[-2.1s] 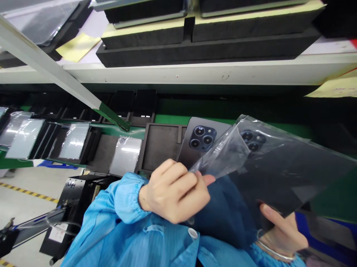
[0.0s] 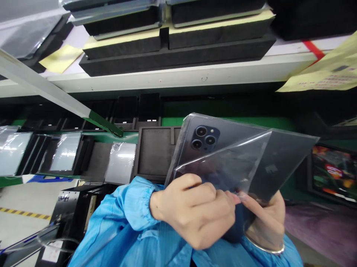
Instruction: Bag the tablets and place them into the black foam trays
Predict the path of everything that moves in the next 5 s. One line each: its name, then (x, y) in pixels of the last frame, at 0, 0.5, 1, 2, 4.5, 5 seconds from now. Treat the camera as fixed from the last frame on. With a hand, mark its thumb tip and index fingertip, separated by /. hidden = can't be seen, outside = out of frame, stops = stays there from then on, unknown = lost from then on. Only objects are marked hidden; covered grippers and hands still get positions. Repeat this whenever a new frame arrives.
tablet with orange fruit wallpaper: (223, 177) (228, 174) (216, 189) (223, 187) (210, 192) (209, 192)
tablet with blue wallpaper: (237, 174) (240, 174) (217, 203) (223, 200) (210, 199) (208, 210)
left hand: (231, 203)/(219, 208) (208, 183)/(197, 163) (170, 170)/(184, 168) unknown
right hand: (234, 191)/(248, 183) (230, 188)/(245, 184) (232, 189)/(229, 180) (240, 195)/(238, 182) unknown

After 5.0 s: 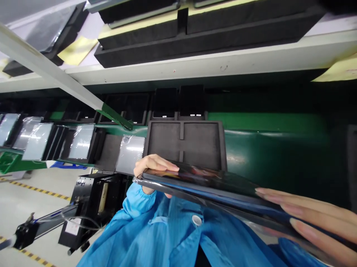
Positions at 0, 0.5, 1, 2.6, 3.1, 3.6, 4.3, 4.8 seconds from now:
tablet with orange fruit wallpaper: (223, 187) (216, 175) (238, 180) (271, 188) (281, 194) (220, 170) (207, 157) (206, 154)
tablet with blue wallpaper: (222, 205) (215, 199) (242, 190) (286, 207) (306, 221) (287, 157) (286, 149) (292, 141)
left hand: (163, 198)/(164, 169) (186, 182)/(188, 179) (178, 173)/(182, 155) (208, 197)/(192, 177) (208, 208)/(195, 180) (205, 145)/(199, 134) (188, 149)/(172, 127) (189, 147)/(168, 123)

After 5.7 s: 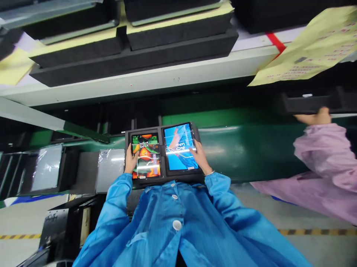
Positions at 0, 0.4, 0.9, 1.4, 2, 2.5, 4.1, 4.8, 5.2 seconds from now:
tablet with orange fruit wallpaper: (146, 156) (146, 156) (147, 155) (224, 150) (229, 140) (229, 140) (229, 140) hidden hidden
tablet with blue wallpaper: (181, 148) (179, 150) (181, 149) (256, 153) (264, 145) stops
black foam tray: (163, 154) (163, 154) (164, 154) (237, 152) (247, 146) stops
gray tablet in clear film: (128, 118) (128, 118) (128, 118) (128, 118) (133, 122) (134, 122) (120, 161) (148, 172) (141, 179)
gray tablet in clear film: (156, 115) (156, 115) (156, 115) (156, 115) (160, 119) (166, 116) (206, 149) (213, 163) (218, 176)
black foam tray: (143, 118) (143, 118) (143, 118) (143, 118) (145, 121) (148, 121) (120, 169) stops
left hand: (140, 151)/(134, 144) (149, 167)/(140, 153) (131, 163)/(131, 167) (209, 160)/(205, 154) (137, 123)/(133, 122) unknown
right hand: (188, 145)/(190, 140) (195, 153)/(200, 147) (201, 155)/(203, 150) unknown

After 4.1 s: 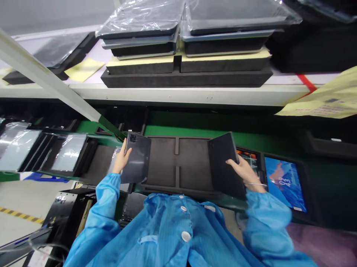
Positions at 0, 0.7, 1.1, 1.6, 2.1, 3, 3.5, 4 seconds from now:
gray tablet in clear film: (136, 158) (186, 166) (187, 167) (187, 163) (188, 154) (195, 153) (196, 151) (193, 157)
gray tablet in clear film: (226, 165) (235, 178) (243, 190) (234, 182) (240, 182) (247, 191) (249, 184) (244, 182)
left hand: (132, 148)/(125, 138) (171, 170)/(182, 162) (179, 173)/(191, 163) (184, 175)/(163, 143) (176, 164)/(178, 146) (189, 175)/(201, 172) (194, 171)/(205, 170) (176, 160)/(183, 147)

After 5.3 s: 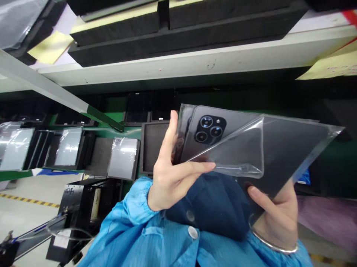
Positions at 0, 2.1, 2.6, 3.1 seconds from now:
gray tablet in clear film: (184, 141) (190, 180) (193, 198) (194, 187)
gray tablet in clear film: (240, 171) (190, 189) (192, 206) (195, 195)
left hand: (204, 168)/(216, 166) (148, 182)/(145, 167) (149, 216)/(143, 179) (173, 207)/(149, 182)
right hand: (244, 181)/(264, 159) (248, 197)/(249, 220) unknown

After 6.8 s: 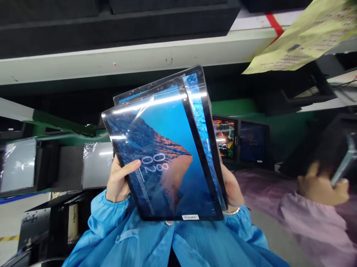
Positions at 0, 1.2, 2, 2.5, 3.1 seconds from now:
gray tablet in clear film: (162, 159) (141, 143) (247, 134) (248, 137) (248, 137)
gray tablet in clear film: (202, 122) (174, 138) (272, 150) stops
black foam tray: hidden (155, 143) (253, 143) (256, 149) (256, 149)
black foam tray holding two tablets: (184, 101) (184, 101) (184, 101) (192, 108) (181, 120)
left hand: (138, 159)/(137, 145) (122, 153)/(121, 156) (225, 140)/(217, 132) (188, 112)/(183, 110) (148, 116)/(144, 120)
right hand: (228, 183)/(200, 158) (188, 139)/(191, 136) (284, 154)/(288, 156) (227, 110)/(230, 107) (216, 119)/(218, 119)

